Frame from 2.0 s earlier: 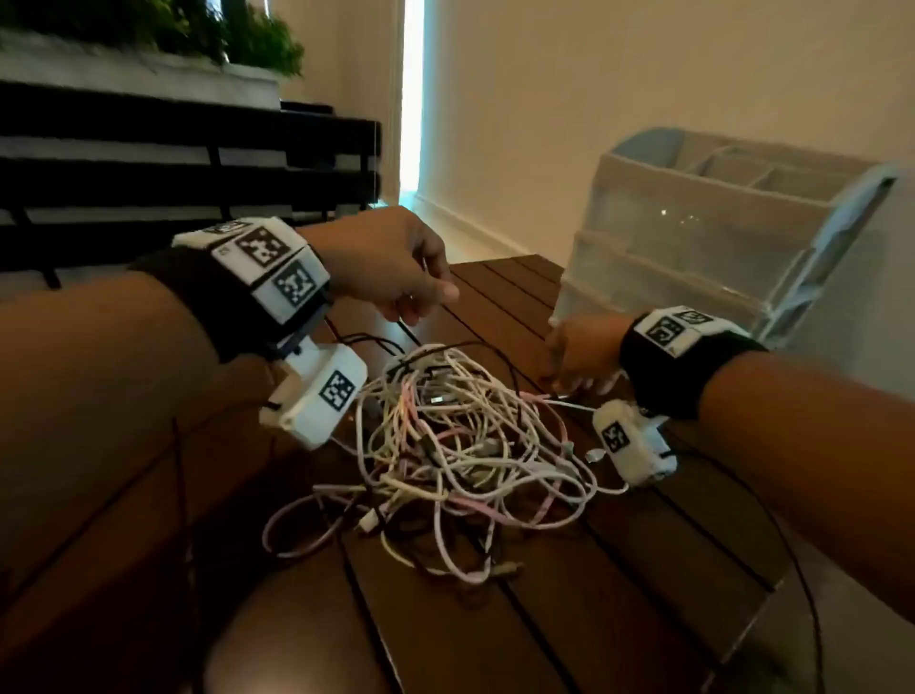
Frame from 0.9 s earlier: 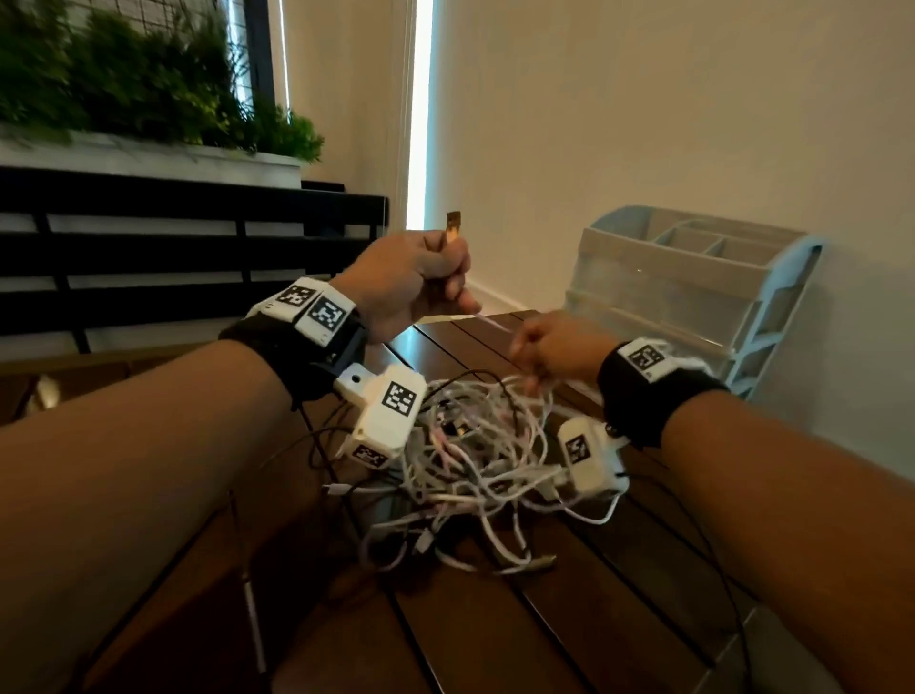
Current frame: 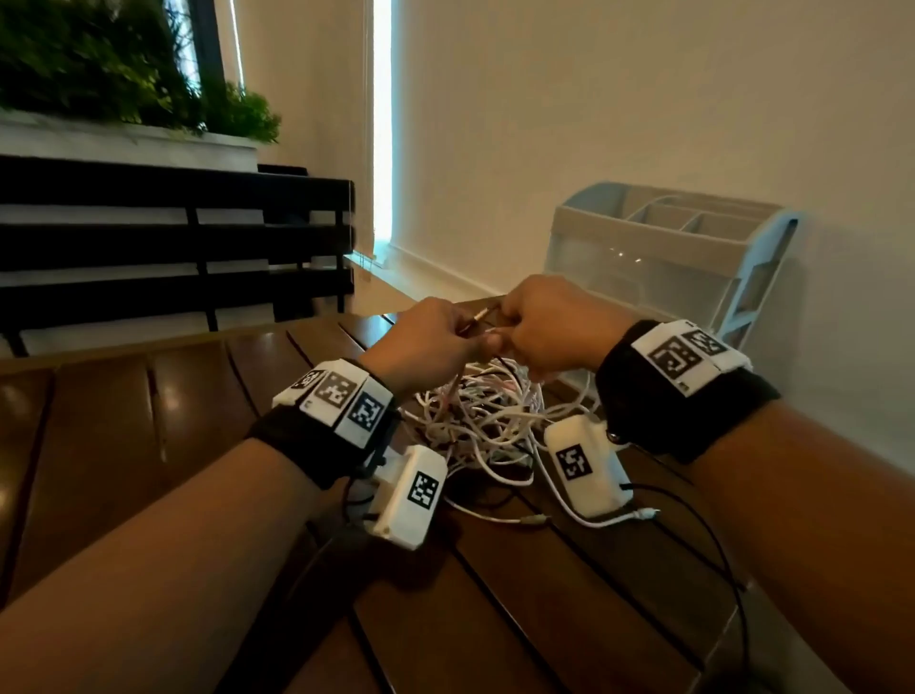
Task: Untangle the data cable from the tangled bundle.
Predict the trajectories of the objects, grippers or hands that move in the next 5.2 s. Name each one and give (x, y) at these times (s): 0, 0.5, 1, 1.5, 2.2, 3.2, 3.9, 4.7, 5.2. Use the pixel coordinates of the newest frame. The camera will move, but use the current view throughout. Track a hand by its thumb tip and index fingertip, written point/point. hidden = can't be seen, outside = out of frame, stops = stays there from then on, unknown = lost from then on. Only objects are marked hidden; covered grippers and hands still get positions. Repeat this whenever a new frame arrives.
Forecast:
pink multi-head data cable: (469, 332) (472, 305) (501, 330) (471, 327) (475, 339) (438, 330) (456, 328) (459, 330) (474, 327)
black data cable: (456, 418) (466, 442) (463, 379) (467, 380) hidden hidden hidden (446, 405) hidden
tangled bundle of white cables: (486, 418) (539, 393) (508, 418) (540, 396) (541, 414) (534, 377) (529, 391) stops
left hand: (502, 340)/(494, 355) (463, 262)/(454, 259) (493, 311)/(465, 345) (460, 298)/(443, 322) (499, 338)/(469, 365) (447, 322)/(436, 349) (451, 323)/(446, 336) (453, 307)/(439, 336) (476, 302)/(459, 332)
right hand: (501, 333)/(504, 344) (530, 318)/(555, 326) (528, 361)/(530, 360) (522, 390)/(513, 390) (501, 381)/(508, 386) (567, 351)/(574, 352) (519, 336)/(528, 345) (521, 397)/(530, 367) (531, 351)/(532, 347)

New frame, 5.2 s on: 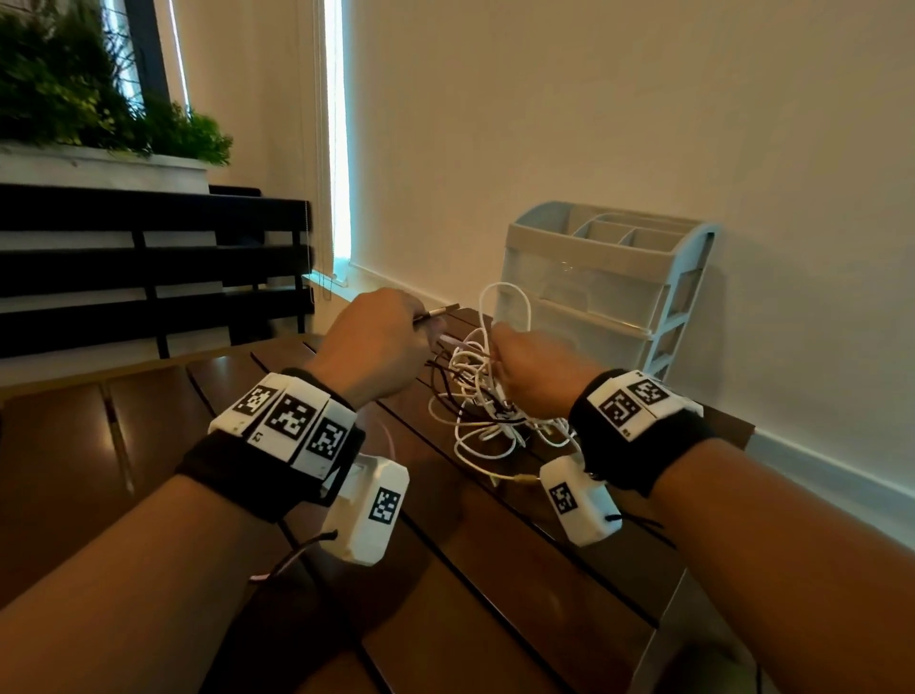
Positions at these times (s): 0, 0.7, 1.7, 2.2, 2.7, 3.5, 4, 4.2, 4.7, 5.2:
pink multi-head data cable: (440, 338) (448, 335) (392, 434) (377, 409) (359, 414) (403, 414) (385, 431) (403, 426) (393, 418) (429, 400)
black data cable: hidden hidden hidden (444, 403) (461, 527) (461, 511) (461, 477) (469, 509) (461, 485) (483, 479)
tangled bundle of white cables: (489, 396) (490, 403) (480, 410) (482, 391) (475, 420) (475, 414) (490, 393) (488, 409) (492, 406) (497, 419)
left hand: (442, 315)/(427, 343) (452, 326)/(437, 350) (455, 334)/(442, 349) (434, 297)/(414, 319) (438, 325)/(416, 330) (443, 300)/(429, 328) (451, 326)/(434, 346) (440, 306)/(424, 327) (434, 302)/(413, 329) (419, 316)/(416, 321)
right hand: (493, 358)/(494, 354) (500, 361)/(499, 370) (489, 381)/(487, 380) (495, 337)/(496, 339) (493, 404)/(495, 394) (495, 398)/(486, 387) (504, 358)/(502, 350) (491, 370)/(490, 378) (488, 369)/(496, 371) (490, 365)/(481, 373)

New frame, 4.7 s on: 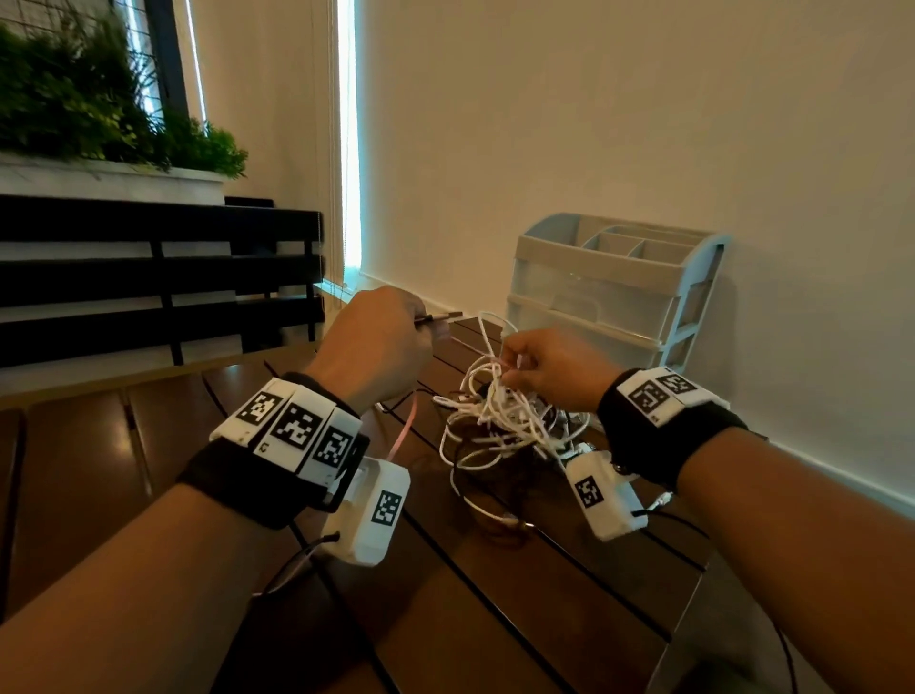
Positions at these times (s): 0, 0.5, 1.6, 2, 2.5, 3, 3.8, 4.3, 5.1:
pink multi-head data cable: (406, 426) (441, 410) (436, 473) (428, 463) (420, 458) (418, 457) (416, 450) (406, 454) (421, 485)
black data cable: (472, 494) (494, 488) hidden hidden hidden hidden hidden (406, 398) (457, 456)
tangled bundle of white cables: (503, 415) (508, 428) (472, 420) (502, 394) (472, 422) (473, 421) (474, 404) (481, 392) (468, 415)
left hand: (447, 313)/(426, 339) (432, 326)/(429, 332) (438, 394)/(452, 411) (408, 358)/(418, 375) (426, 345)/(430, 357) (439, 333)/(434, 352) (439, 348)/(440, 367) (406, 330)/(393, 309) (435, 364)/(435, 375)
right hand: (499, 379)/(506, 381) (501, 375)/(492, 383) (466, 408)/(486, 390) (512, 369)/(543, 368) (446, 390)/(450, 367) (450, 393)/(469, 398) (508, 368)/(504, 378) (492, 339)/(484, 343) (481, 345)/(482, 372)

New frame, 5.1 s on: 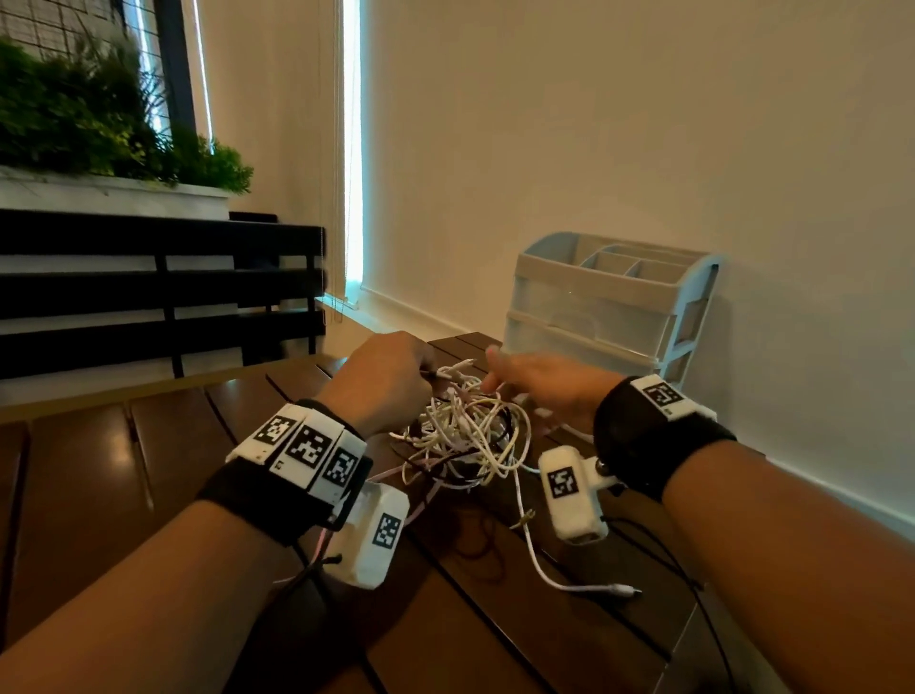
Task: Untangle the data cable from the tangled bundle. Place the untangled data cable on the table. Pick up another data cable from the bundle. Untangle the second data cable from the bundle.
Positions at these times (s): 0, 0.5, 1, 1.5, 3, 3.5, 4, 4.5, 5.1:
pink multi-head data cable: (422, 501) (414, 459) (390, 465) (384, 459) (385, 452) (384, 446) (381, 445) (384, 457) (377, 453)
black data cable: (457, 472) (471, 398) (449, 443) (449, 443) (454, 337) (417, 399) (375, 412) (372, 387) (432, 421)
tangled bundle of white cables: (469, 432) (491, 363) (501, 423) (501, 423) (501, 423) (501, 423) (501, 423) (501, 423) (470, 441)
left hand: (436, 381)/(436, 392) (390, 348)/(400, 359) (345, 286)/(338, 297) (336, 325)/(328, 324) (443, 332)/(447, 358) (413, 275)/(415, 319) (400, 272)/(402, 317) (364, 223)/(357, 287) (456, 360)/(429, 379)
right hand: (481, 362)/(482, 389) (518, 323)/(526, 311) (502, 361)/(509, 338) (454, 388)/(442, 385) (436, 353)/(456, 352) (431, 441)/(430, 447) (475, 378)/(463, 374) (418, 419)/(425, 416) (444, 358)/(448, 364)

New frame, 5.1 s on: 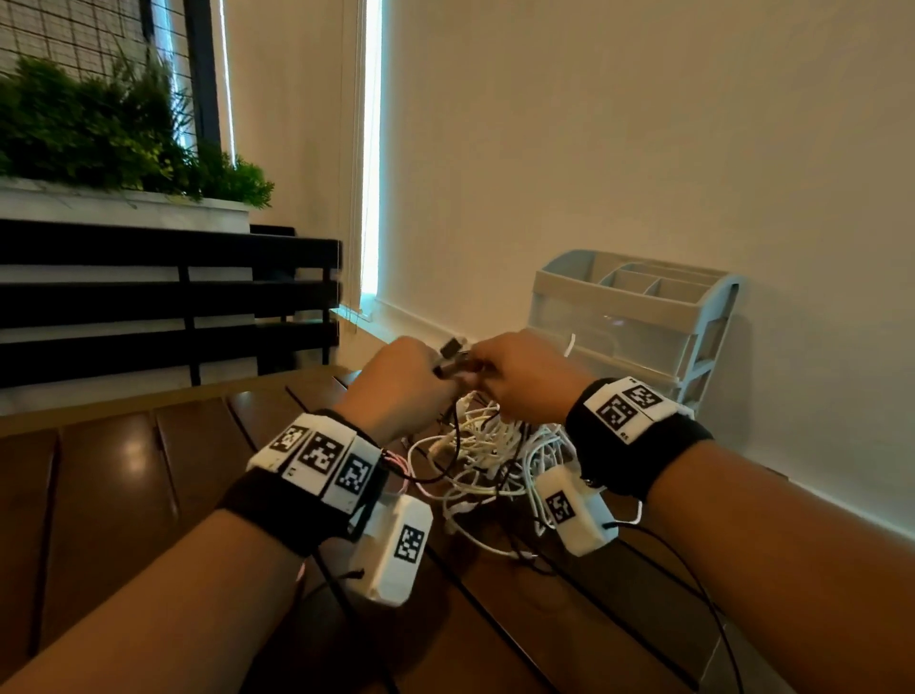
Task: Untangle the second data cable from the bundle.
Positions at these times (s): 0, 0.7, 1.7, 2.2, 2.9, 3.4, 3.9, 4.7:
black data cable: (452, 436) (433, 408) (418, 410) (444, 404) (422, 443) (428, 420) (426, 352) (433, 343)
tangled bundle of white cables: (493, 458) (513, 442) (520, 448) (507, 463) (516, 432) (513, 452) (517, 439) (500, 435)
left hand: (478, 377)/(451, 395) (436, 370)/(426, 386) (451, 317)/(436, 340) (460, 377)/(446, 385) (457, 350)/(440, 360) (442, 331)/(422, 349) (394, 330)/(374, 347) (377, 342)/(364, 343)
right hand: (465, 374)/(469, 380) (538, 420)/(556, 409) (503, 407)/(513, 399) (467, 426)/(519, 429) (510, 374)/(517, 377) (512, 403)/(519, 409) (523, 381)/(533, 386) (493, 335)/(480, 348)

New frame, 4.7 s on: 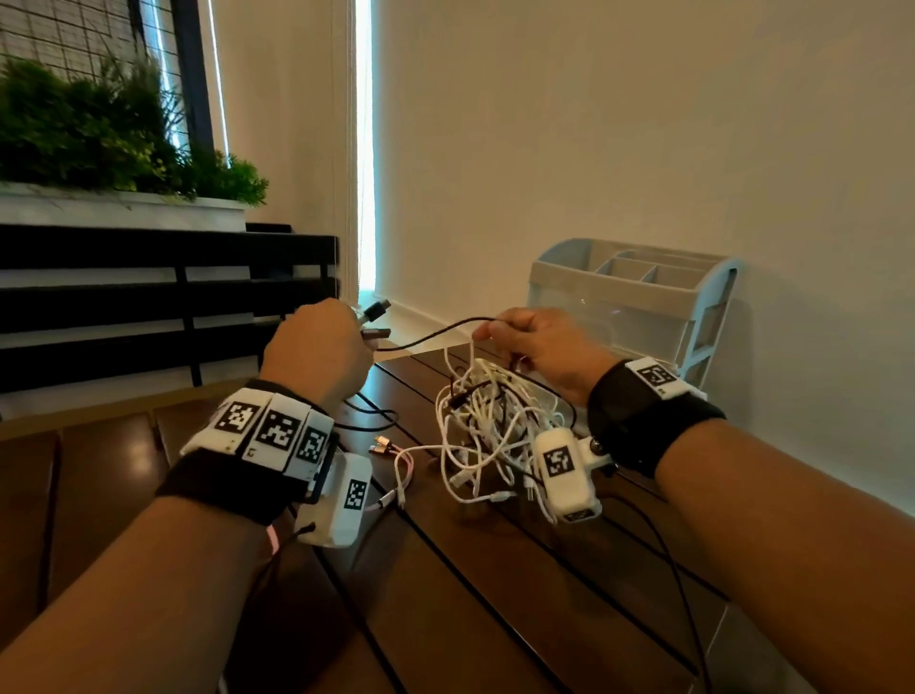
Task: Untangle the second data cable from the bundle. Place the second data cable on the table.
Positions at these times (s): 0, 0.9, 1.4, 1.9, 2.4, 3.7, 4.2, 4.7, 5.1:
pink multi-head data cable: (400, 465) (399, 460) (401, 460) (402, 466) (282, 440) (399, 477) (401, 459) (400, 451) (399, 449)
black data cable: (429, 336) (392, 423) (451, 374) (447, 355) (466, 390) (336, 412) (244, 405) stops
tangled bundle of white cables: (497, 426) (492, 426) (502, 426) (531, 436) (512, 467) (528, 445) stops
left hand: (372, 336)/(359, 338) (424, 340)/(413, 357) (429, 335)/(417, 354) (410, 319)/(396, 338) (469, 411)/(455, 411) (339, 335)/(330, 327) (376, 351)/(379, 374) (385, 351)/(392, 376) (401, 342)/(397, 356)
right hand: (489, 326)/(476, 339) (516, 383)/(518, 386) (514, 482)/(536, 460) (511, 391)/(524, 402) (478, 400)/(488, 412) (487, 359)/(485, 360) unknown

